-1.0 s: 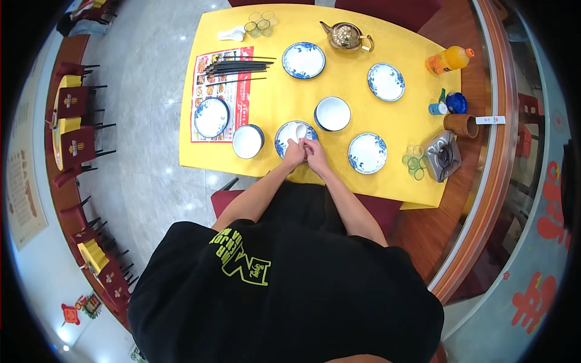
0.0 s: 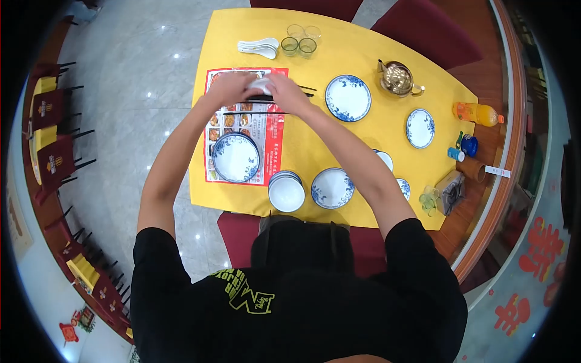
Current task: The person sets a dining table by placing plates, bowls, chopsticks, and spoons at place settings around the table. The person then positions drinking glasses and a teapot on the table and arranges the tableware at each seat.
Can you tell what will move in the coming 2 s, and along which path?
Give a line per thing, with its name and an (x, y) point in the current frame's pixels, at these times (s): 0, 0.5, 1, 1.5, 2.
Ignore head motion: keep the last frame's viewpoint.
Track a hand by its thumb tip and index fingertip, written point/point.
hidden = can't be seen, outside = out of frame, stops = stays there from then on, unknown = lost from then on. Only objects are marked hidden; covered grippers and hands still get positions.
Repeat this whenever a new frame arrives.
stack of white ceramic spoons: (260, 85) (251, 55) (255, 60) stops
blue and white floral plate: (348, 98) (348, 98) (348, 98) (345, 96) (351, 168)
blue and white floral plate: (420, 128) (420, 128) (420, 128) (415, 125) (412, 173)
left hand: (260, 90)/(253, 81) (251, 60)/(243, 48) (284, 84)/(277, 72) (333, 101)/(316, 95) (336, 179)/(330, 177)
right hand: (267, 84)/(266, 78) (264, 59)/(261, 49) (337, 116)/(338, 111) (418, 137)/(423, 140) (425, 178)/(428, 174)

